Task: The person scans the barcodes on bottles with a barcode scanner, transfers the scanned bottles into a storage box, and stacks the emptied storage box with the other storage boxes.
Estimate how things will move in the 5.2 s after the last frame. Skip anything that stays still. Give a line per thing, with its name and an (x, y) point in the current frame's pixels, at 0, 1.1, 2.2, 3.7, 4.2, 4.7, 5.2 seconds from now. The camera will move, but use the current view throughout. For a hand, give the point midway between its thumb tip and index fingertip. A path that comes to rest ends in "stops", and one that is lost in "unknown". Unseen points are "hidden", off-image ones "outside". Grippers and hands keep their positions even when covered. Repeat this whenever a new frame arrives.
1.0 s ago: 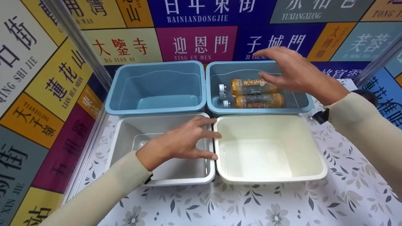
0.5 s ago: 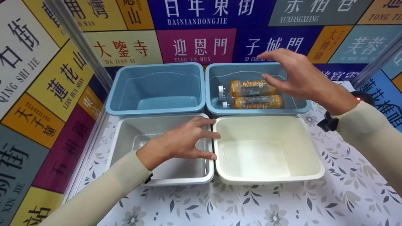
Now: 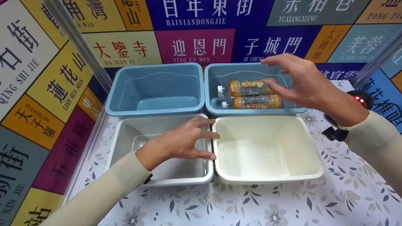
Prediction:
cream plastic storage box: (266, 149) (266, 149) (266, 149) (266, 149) (269, 149) (272, 151) (278, 155)
right hand: (267, 72) (295, 99) (310, 121) (306, 129) (309, 130) (313, 132) (324, 134)

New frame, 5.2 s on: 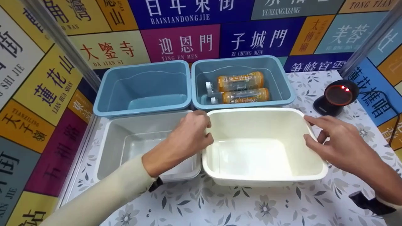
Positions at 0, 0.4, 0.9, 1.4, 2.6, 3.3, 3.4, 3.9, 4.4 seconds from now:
cream plastic storage box: (263, 146) (263, 139) (252, 118) (206, 115) (138, 124) (138, 134) (139, 137) (145, 144) (146, 147)
left hand: (209, 128) (205, 116) (188, 99) (151, 94) (94, 104) (98, 114) (100, 116) (110, 125) (109, 130)
right hand: (308, 124) (312, 115) (305, 91) (265, 85) (198, 93) (192, 107) (192, 110) (193, 119) (193, 123)

